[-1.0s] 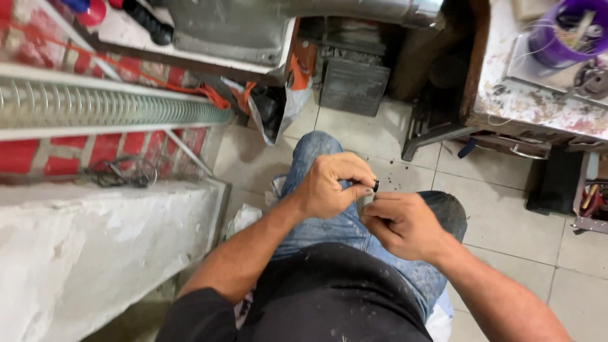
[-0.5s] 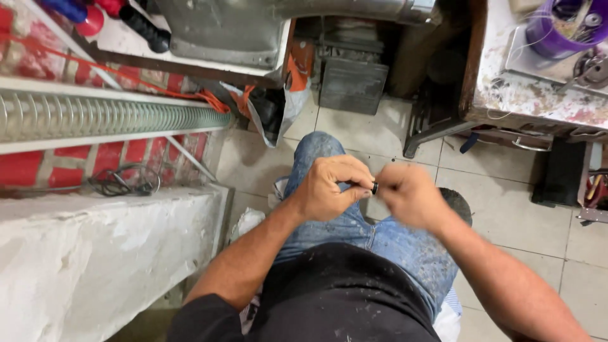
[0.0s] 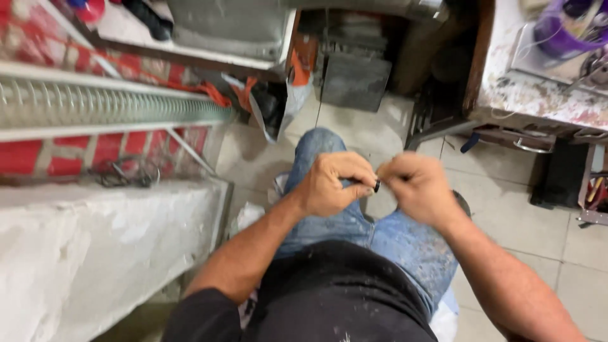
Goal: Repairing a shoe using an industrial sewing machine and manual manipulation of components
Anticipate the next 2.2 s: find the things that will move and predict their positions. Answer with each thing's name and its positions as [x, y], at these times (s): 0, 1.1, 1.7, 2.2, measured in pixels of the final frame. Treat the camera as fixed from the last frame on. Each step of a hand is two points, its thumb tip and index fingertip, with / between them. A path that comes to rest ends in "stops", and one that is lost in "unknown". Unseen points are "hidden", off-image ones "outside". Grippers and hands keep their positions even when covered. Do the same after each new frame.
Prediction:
left hand: [374, 188]/[374, 187] [369, 185]/[369, 183] [364, 182]/[363, 180] [368, 188]/[369, 187]
right hand: [385, 174]/[381, 178] [373, 189]/[370, 188] [367, 204]/[358, 209] [371, 202]/[366, 207]

